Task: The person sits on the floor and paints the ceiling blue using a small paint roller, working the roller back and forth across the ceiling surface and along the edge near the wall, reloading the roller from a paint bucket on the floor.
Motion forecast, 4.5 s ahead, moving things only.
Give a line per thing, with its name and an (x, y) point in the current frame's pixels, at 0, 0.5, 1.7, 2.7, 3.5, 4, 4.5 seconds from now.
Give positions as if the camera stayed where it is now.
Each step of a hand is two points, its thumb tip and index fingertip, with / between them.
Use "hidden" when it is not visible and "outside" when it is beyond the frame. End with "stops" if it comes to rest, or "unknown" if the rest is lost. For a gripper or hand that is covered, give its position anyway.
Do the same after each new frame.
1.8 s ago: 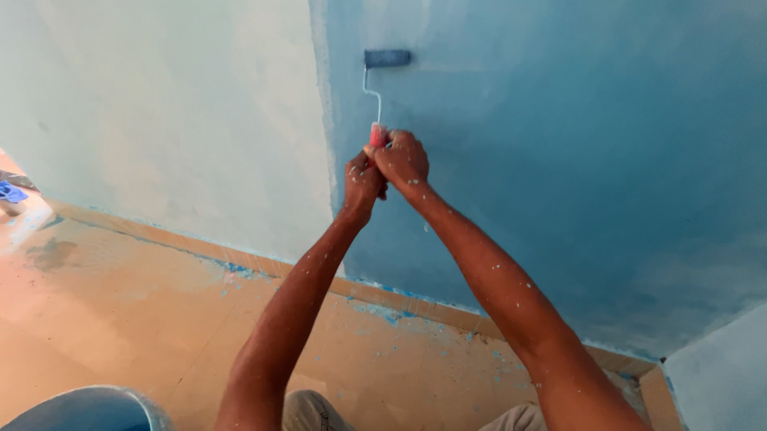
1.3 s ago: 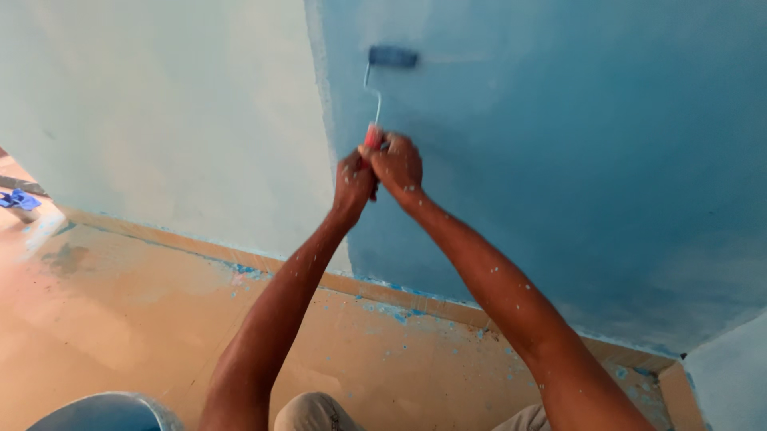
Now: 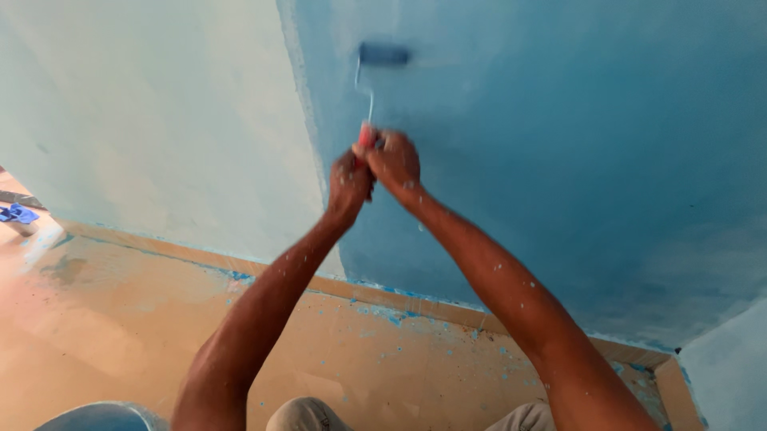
small paint roller with red handle: (370, 111) (381, 108) (399, 316) hidden outside outside outside
left hand: (364, 168)/(376, 168) (389, 170)/(395, 165) (395, 360)/(384, 342) outside outside outside outside
right hand: (357, 146)/(367, 146) (373, 149)/(383, 149) (410, 360)/(411, 343) outside outside outside outside

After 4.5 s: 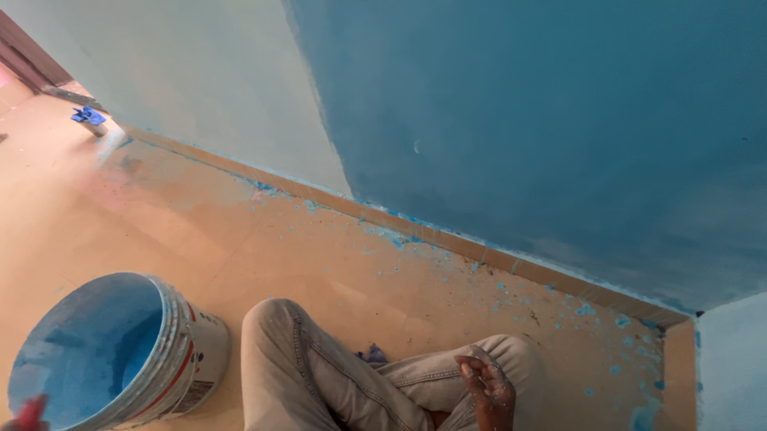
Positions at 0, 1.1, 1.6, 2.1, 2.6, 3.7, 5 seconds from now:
small paint roller with red handle: (42, 388) hidden hidden (421, 258) (472, 266) (477, 262) (489, 241)
left hand: (68, 387)/(51, 380) (181, 324)/(172, 313) (257, 291)/(248, 279) (409, 296)/(409, 280) (459, 304)/(460, 282) (477, 295)/(474, 270) (484, 276)/(486, 256)
right hand: (468, 365)/(474, 349) (459, 365)/(470, 352) (449, 365)/(458, 353) (444, 314)/(444, 306) (452, 293)/(454, 286) (460, 283)/(462, 277) (471, 265)/(476, 260)

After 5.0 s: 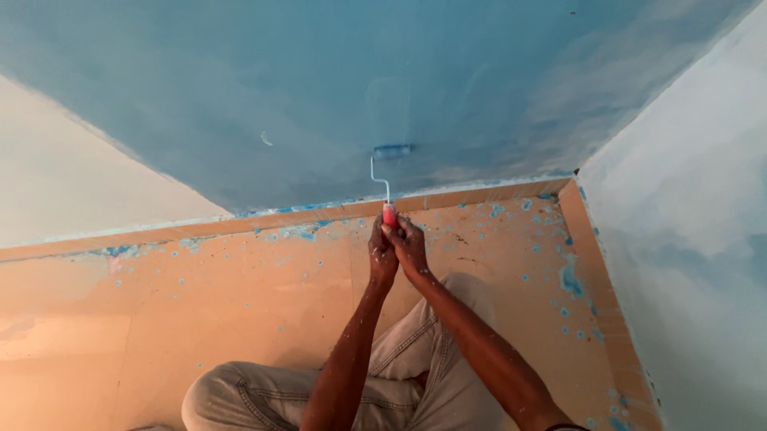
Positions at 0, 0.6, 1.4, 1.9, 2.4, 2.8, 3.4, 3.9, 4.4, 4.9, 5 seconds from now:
small paint roller with red handle: (387, 190) (391, 210) (417, 126) (367, 140) (345, 172) (418, 85) (414, 202) (464, 102) (362, 189) (410, 126) (427, 93)
left hand: (398, 226)/(391, 206) (398, 236)/(392, 215) (425, 181)/(414, 157) (354, 186)/(347, 159) (333, 207)/(333, 184) (415, 145)/(412, 119) (419, 223)/(413, 200) (436, 157)/(431, 128) (350, 218)/(348, 200) (401, 172)/(397, 149) (417, 151)/(411, 127)
right hand: (382, 223)/(384, 214) (381, 231)/(379, 227) (412, 175)/(411, 166) (343, 180)/(343, 173) (325, 203)/(327, 196) (406, 143)/(409, 132) (400, 221)/(404, 215) (434, 147)/(429, 140) (342, 212)/(340, 208) (395, 166)/(397, 154) (410, 143)/(411, 132)

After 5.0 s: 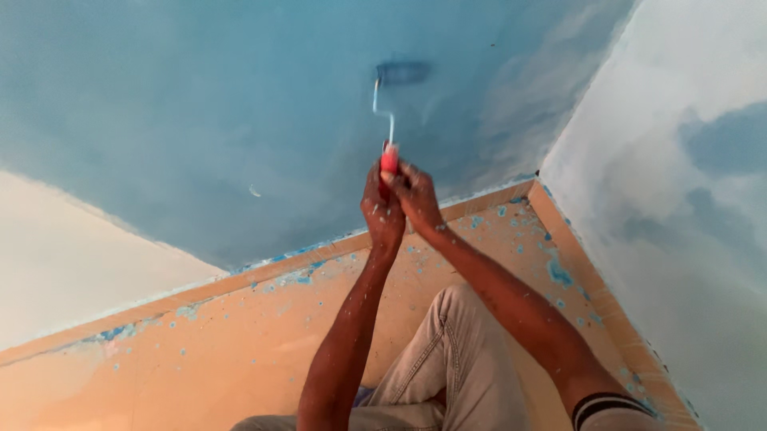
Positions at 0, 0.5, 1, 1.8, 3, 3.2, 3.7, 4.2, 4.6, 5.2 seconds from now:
small paint roller with red handle: (392, 128) (357, 238) (399, 194) (357, 235) (418, 158) (383, 201) (378, 197) (375, 198) (359, 218) (378, 195)
left hand: (393, 179)/(383, 159) (355, 265)/(352, 250) (390, 231)/(386, 216) (349, 269)/(341, 251) (403, 201)/(401, 186) (374, 237)/(372, 223) (375, 233)/(373, 218) (370, 234)/(368, 220) (354, 248)/(355, 237) (375, 230)/(376, 215)
right hand: (385, 174)/(384, 164) (344, 261)/(345, 258) (383, 225)/(381, 221) (342, 257)/(340, 257) (400, 197)/(399, 192) (367, 228)/(367, 227) (368, 229)/(369, 219) (365, 230)/(367, 217) (350, 247)/(351, 236) (370, 227)/(372, 212)

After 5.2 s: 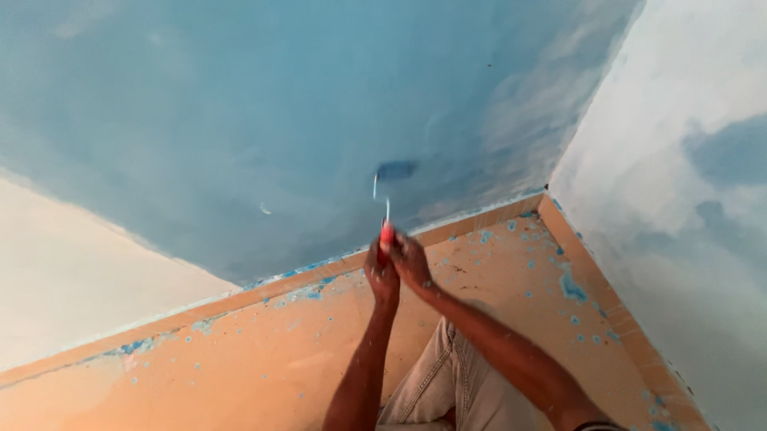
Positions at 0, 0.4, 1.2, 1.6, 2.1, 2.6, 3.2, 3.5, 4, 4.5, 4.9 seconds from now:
small paint roller with red handle: (388, 210) (389, 200) (398, 232) (385, 118) (410, 230) (362, 140) (388, 195) (365, 157) (411, 210) (393, 195) (409, 205)
left hand: (385, 244)/(386, 230) (392, 234)/(391, 222) (404, 260)/(407, 253) (403, 174)/(398, 159) (423, 255)/(424, 247) (387, 185)/(386, 175) (402, 225)/(406, 217) (391, 199)/(389, 188) (423, 231)/(430, 225) (420, 219)/(421, 212) (432, 224)/(434, 215)
right hand: (381, 242)/(383, 227) (384, 232)/(388, 216) (392, 258)/(396, 241) (391, 168)/(397, 152) (410, 256)/(414, 244) (374, 185)/(380, 163) (388, 225)/(400, 219) (377, 199)/(384, 176) (417, 237)/(427, 226) (406, 225)/(408, 205) (421, 232)/(422, 212)

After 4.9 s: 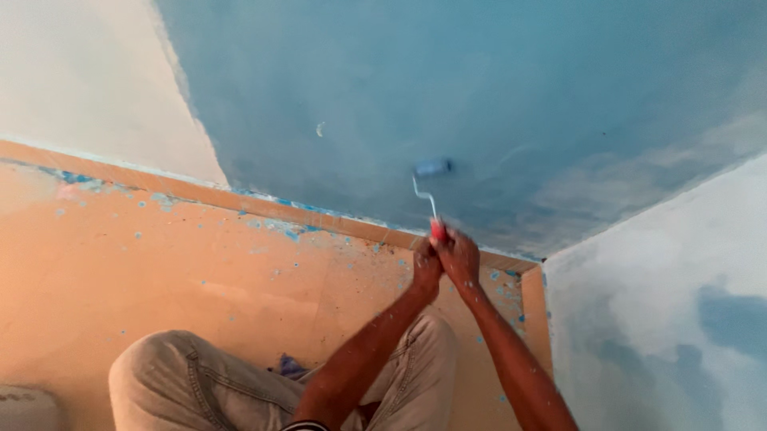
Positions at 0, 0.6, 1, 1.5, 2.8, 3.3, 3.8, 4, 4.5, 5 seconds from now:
small paint roller with red handle: (433, 207) (447, 229) (381, 168) (447, 240) (333, 194) (338, 243) (414, 231) (344, 234) (468, 235) (345, 237)
left hand: (444, 236)/(450, 229) (461, 254)/(466, 248) (404, 206)/(406, 195) (462, 266)/(466, 258) (356, 229)/(359, 219) (323, 269)/(325, 255) (387, 260)/(391, 240) (321, 266)/(319, 249) (421, 263)/(429, 243) (316, 275)/(317, 253)
right hand: (428, 237)/(438, 220) (444, 255)/(455, 245) (385, 206)/(397, 194) (444, 267)/(455, 261) (340, 228)/(349, 215) (318, 257)/(316, 256) (392, 247)/(383, 244) (322, 246)/(313, 250) (440, 247)/(432, 246) (323, 251)/(316, 254)

